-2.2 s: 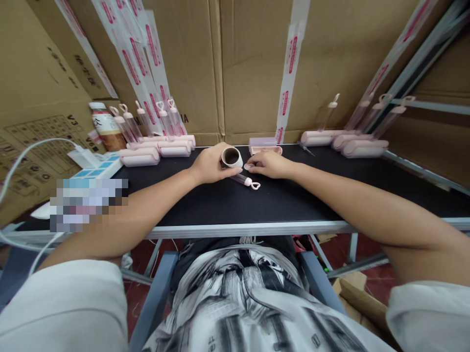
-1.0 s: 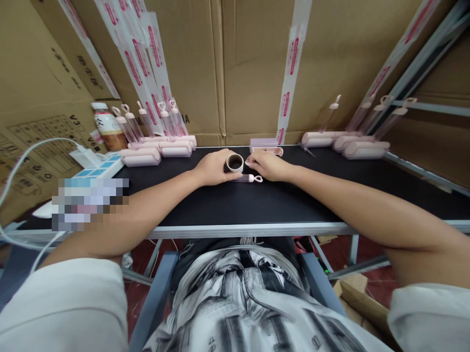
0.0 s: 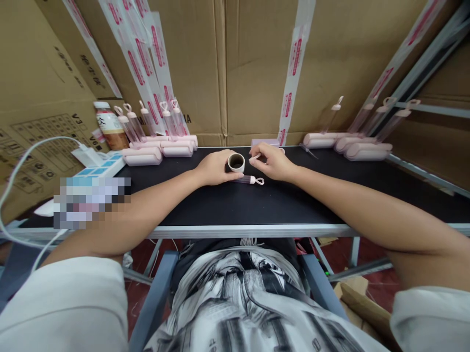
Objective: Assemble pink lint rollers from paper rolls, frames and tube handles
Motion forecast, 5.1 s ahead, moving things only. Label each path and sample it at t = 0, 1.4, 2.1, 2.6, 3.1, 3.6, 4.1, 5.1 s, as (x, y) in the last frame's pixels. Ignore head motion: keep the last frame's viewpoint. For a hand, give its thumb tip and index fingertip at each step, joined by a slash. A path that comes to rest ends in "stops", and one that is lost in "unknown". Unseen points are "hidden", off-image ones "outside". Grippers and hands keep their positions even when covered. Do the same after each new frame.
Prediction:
white paper roll: (236, 163) (236, 169) (237, 168) (239, 171) (240, 170) (242, 171) stops
round pink end cap: (253, 159) (238, 168) (239, 167) (241, 169) stops
left hand: (240, 175)/(239, 161) (242, 179)/(244, 162) (242, 177)/(238, 171) (243, 179)/(239, 171) (241, 178)/(238, 170) (239, 177)/(244, 164) (240, 178)/(241, 169) (244, 180)/(241, 171)
right hand: (251, 160)/(254, 159) (241, 176)/(243, 178) (241, 176)/(239, 177) (240, 178)/(230, 167) (239, 179)/(228, 164) (239, 184)/(233, 154) (240, 184)/(231, 155) (240, 178)/(230, 157)

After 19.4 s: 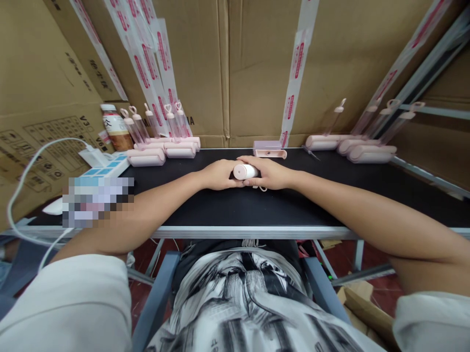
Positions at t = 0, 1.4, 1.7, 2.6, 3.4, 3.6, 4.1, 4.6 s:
left hand: (245, 186)/(246, 174) (245, 176)/(244, 160) (245, 176)/(244, 160) (244, 182)/(246, 165) stops
right hand: (243, 185)/(234, 161) (258, 156)/(254, 154) (259, 161)/(254, 163) stops

